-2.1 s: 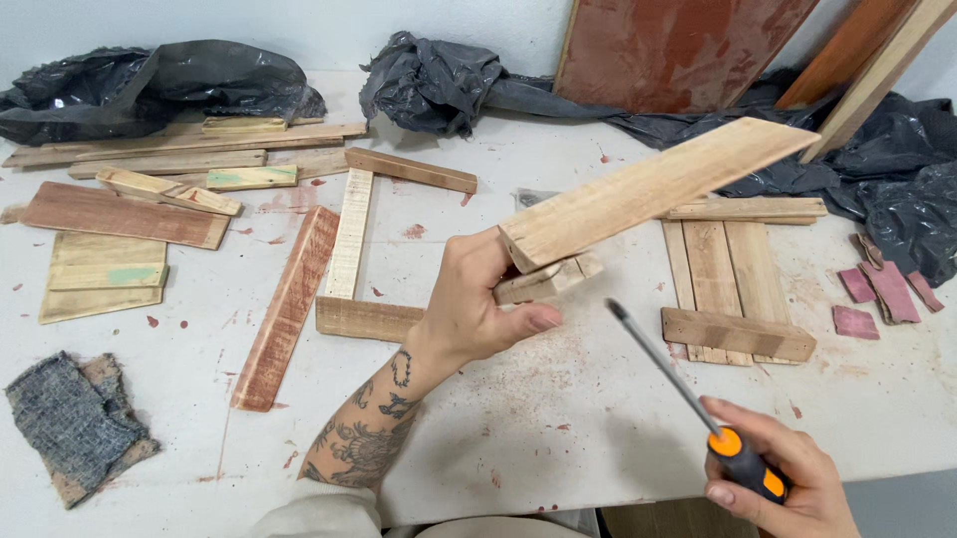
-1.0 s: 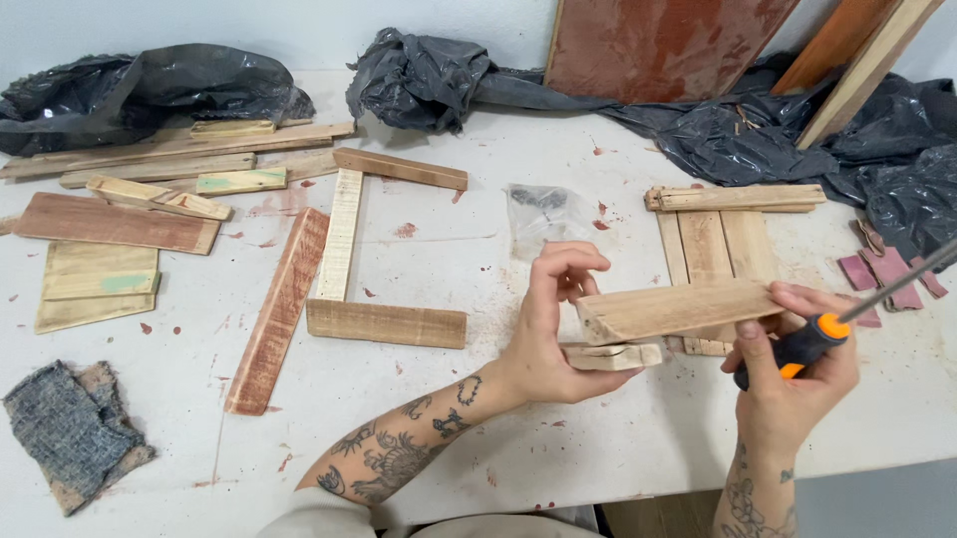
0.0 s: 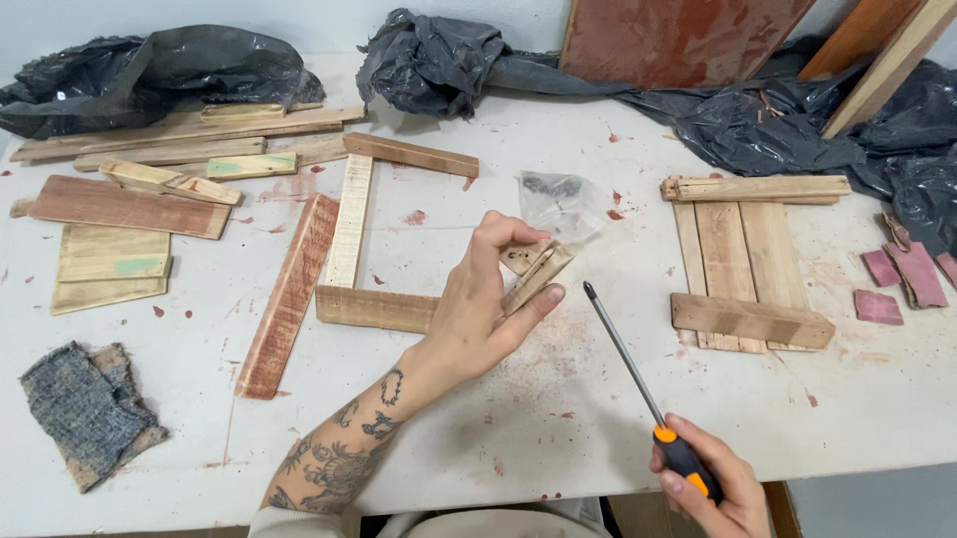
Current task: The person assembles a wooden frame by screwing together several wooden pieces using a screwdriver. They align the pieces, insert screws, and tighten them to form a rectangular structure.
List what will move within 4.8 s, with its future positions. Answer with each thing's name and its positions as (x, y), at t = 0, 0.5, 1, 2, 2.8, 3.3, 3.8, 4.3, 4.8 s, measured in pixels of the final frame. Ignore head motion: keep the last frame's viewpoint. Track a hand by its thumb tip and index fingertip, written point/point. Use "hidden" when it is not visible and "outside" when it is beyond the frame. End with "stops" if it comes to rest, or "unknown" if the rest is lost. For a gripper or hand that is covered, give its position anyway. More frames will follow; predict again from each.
black and orange screwdriver: (658, 420) (660, 417) (656, 413) (661, 423) (666, 419) (665, 417) (674, 398) (678, 406) (696, 382)
short brown wooden slat: (511, 269) hidden hidden hidden hidden hidden hidden hidden (459, 352)
left hand: (558, 287)/(537, 237) (561, 292)/(579, 247) (559, 296)/(581, 253) (554, 298)/(579, 254) (554, 297)/(579, 255) (551, 297)/(577, 255) (548, 293)/(570, 247) (549, 294)/(573, 249) (540, 286)/(560, 239)
right hand: (668, 479)/(666, 419) (682, 471)/(664, 415) (683, 469)/(662, 411) (680, 478)/(665, 415) (696, 479)/(655, 400) (681, 474)/(654, 398) (691, 454)/(683, 375) (715, 460)/(674, 402) (732, 456)/(720, 396)

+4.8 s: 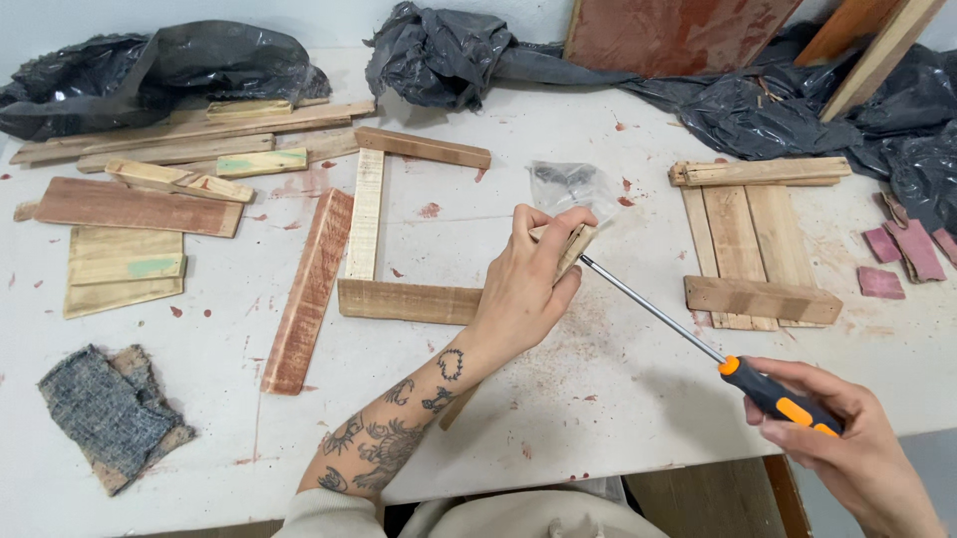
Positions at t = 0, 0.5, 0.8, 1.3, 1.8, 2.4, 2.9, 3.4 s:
black and orange screwdriver: (718, 357) (713, 349) (707, 353) (729, 359) (701, 372) (717, 369) (716, 352) (723, 361)
right hand: (757, 425)/(742, 369) (763, 401)/(733, 351) (751, 419)/(722, 355) (784, 404)/(754, 349) (756, 433)/(708, 386) (800, 419)/(736, 377) (757, 414)/(741, 354) (763, 408)/(749, 367)

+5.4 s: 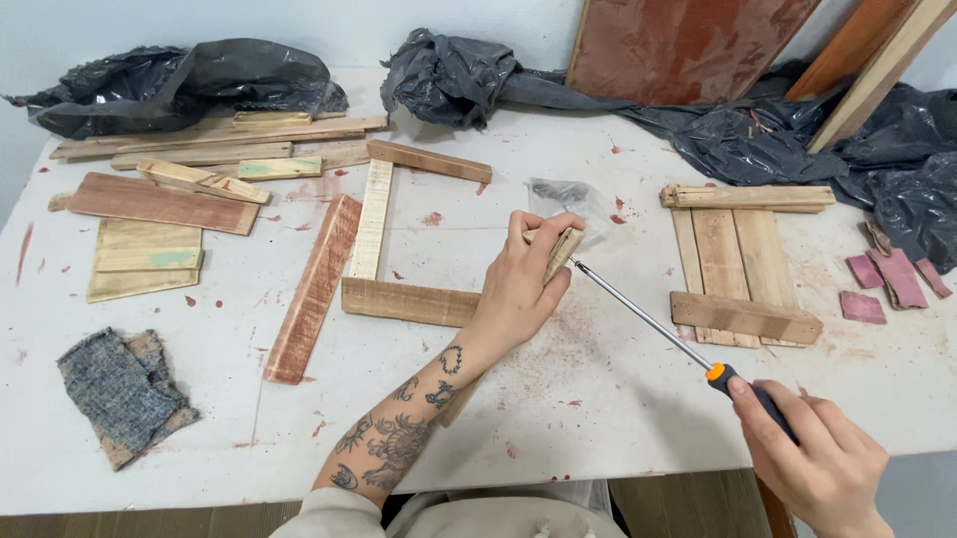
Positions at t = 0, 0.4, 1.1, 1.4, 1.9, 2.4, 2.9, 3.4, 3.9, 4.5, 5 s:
black and orange screwdriver: (706, 365) (683, 384) (683, 379) (696, 367) (700, 375) (680, 383) (672, 394) (701, 379) (701, 380) (702, 376) (741, 358)
right hand: (742, 399)/(738, 377) (727, 411)/(677, 421) (727, 404)/(689, 402) (721, 406)/(724, 376) (725, 412)/(731, 376) (717, 414)/(682, 405) (714, 419)/(663, 431) (726, 420)/(730, 390) (732, 415)/(731, 380) (730, 414)/(739, 379) (673, 364)/(682, 385)

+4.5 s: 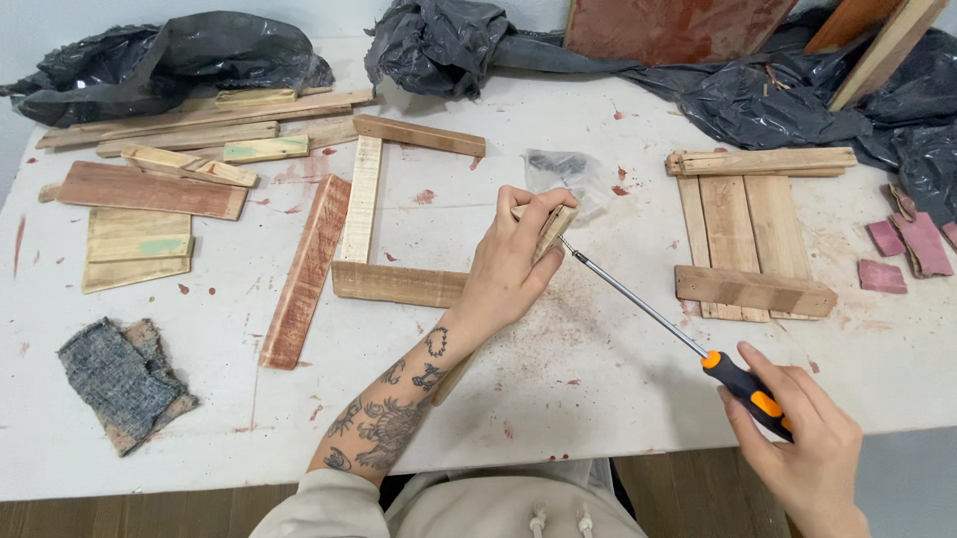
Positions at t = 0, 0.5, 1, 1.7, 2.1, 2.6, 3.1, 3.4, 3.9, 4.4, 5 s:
black and orange screwdriver: (703, 353) (744, 334) (636, 228) (582, 263) (619, 240) (654, 243) (620, 195) (604, 172) (567, 235) (744, 218) (752, 219)
short brown wooden slat: (478, 312) (479, 314) hidden hidden hidden hidden hidden hidden (537, 243) (713, 235) (745, 253)
long pale wooden slat: (550, 233) (551, 236) (560, 247) (568, 251) (570, 258) (573, 258) (546, 232) (545, 232) (543, 232) (529, 249) (537, 254)
small metal screw: (568, 245) (570, 247) (569, 261) hidden hidden (590, 263) (584, 214) hidden hidden hidden hidden
left hand: (554, 250)/(570, 203) (555, 252)/(571, 202) (562, 269)/(588, 216) (566, 273)/(591, 221) (568, 271)/(597, 223) (569, 271)/(599, 224) (548, 250)/(565, 196) (547, 251)/(566, 197) (556, 245)/(561, 193) (550, 247)/(527, 218) (560, 261)/(543, 231)
right hand: (732, 392)/(741, 356) (671, 342)/(681, 363) (582, 260)/(570, 265) (596, 277)/(593, 267) (592, 270)/(581, 286) (587, 270)/(594, 279) (590, 224)/(598, 216) (571, 207)/(583, 191) (531, 264)/(555, 237) (727, 259)/(739, 228) (755, 264)/(753, 239)

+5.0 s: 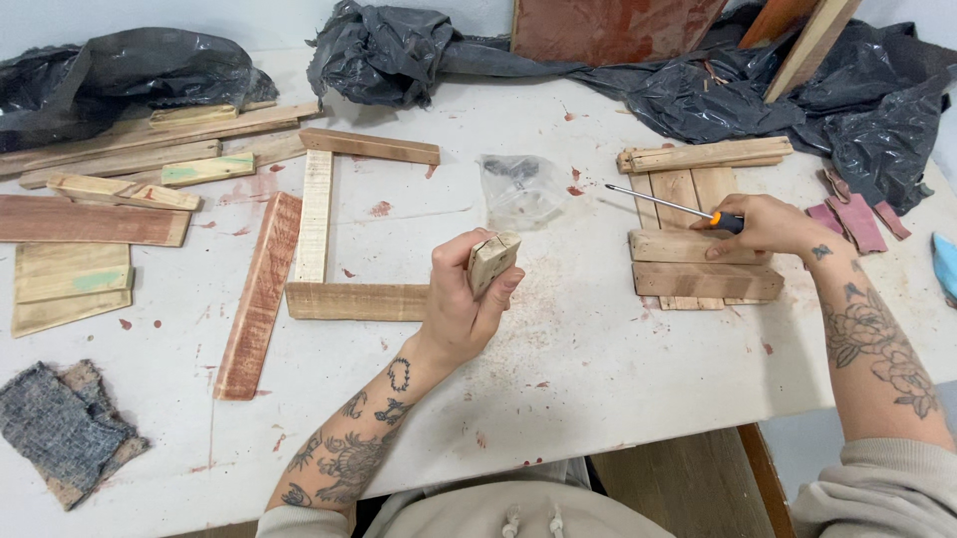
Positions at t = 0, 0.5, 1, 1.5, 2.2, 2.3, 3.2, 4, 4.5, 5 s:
black and orange screwdriver: (700, 214) (733, 211) (879, 174) (841, 219) (846, 232) (856, 237) (847, 279) (606, 342) (567, 330) (565, 330)
long pale wooden slat: (490, 266) (565, 263) (705, 232) (731, 262) (714, 277) stops
U-shaped wooden frame: (314, 217) (314, 217) (314, 217) (314, 217) (314, 217) (314, 217) (312, 226) (348, 279) (357, 275) (391, 264)
left hand: (512, 274)/(492, 245) (557, 289)/(559, 266) (572, 314)/(570, 288) (566, 318)/(574, 293) (450, 276)/(450, 259) (403, 280)/(395, 252) (277, 245)/(254, 187) (355, 241)/(363, 171) (368, 231)/(386, 188) (424, 208)/(434, 178)
right hand: (706, 256)/(703, 232) (662, 245)/(653, 197) (818, 179)/(828, 190) (797, 217)/(806, 222) (813, 235)/(816, 237) (821, 239)/(824, 240) (793, 282)/(794, 278) (627, 374)/(616, 324) (584, 367)/(567, 321) (581, 370)/(564, 322)

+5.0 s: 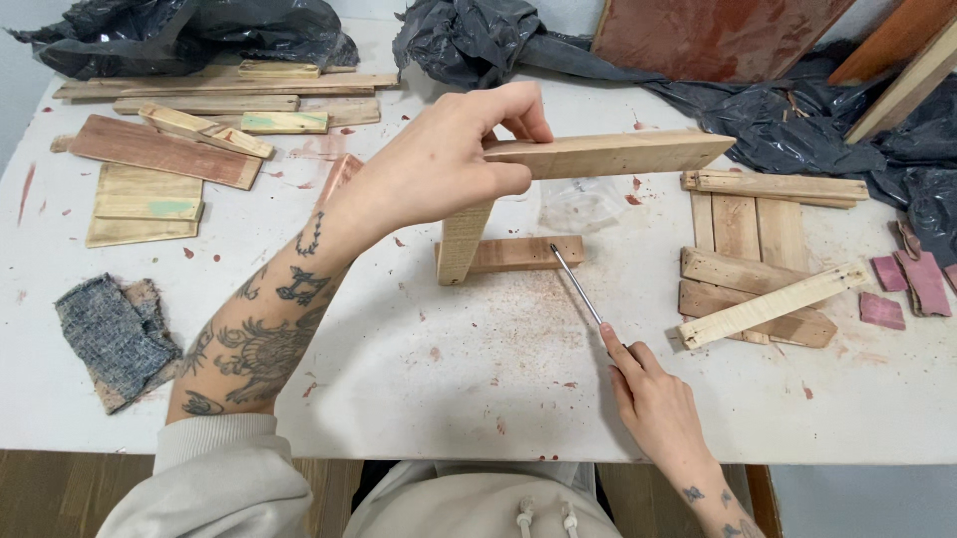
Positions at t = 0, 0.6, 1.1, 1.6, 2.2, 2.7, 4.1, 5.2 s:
black and orange screwdriver: (607, 332) (603, 327) (600, 328) (780, 280) (851, 277) (798, 312) (632, 377) (578, 373)
U-shaped wooden frame: (461, 232) (455, 211) (456, 207) (458, 218) (463, 225) (461, 194) (483, 175) (527, 167)
left hand: (516, 176)/(531, 150) (458, 129)/(490, 106) (461, 204)/(474, 195) (465, 215)/(474, 211) (469, 222)/(481, 211) (470, 209)/(476, 214) (422, 198)/(443, 183) (443, 267)/(460, 242)
right hand: (616, 374)/(607, 324) (615, 372)/(606, 323) (608, 370)/(603, 323) (754, 346)/(778, 288) (802, 325)/(842, 262) (781, 361)/(809, 307) (655, 421)/(641, 367) (596, 415)/(580, 370)

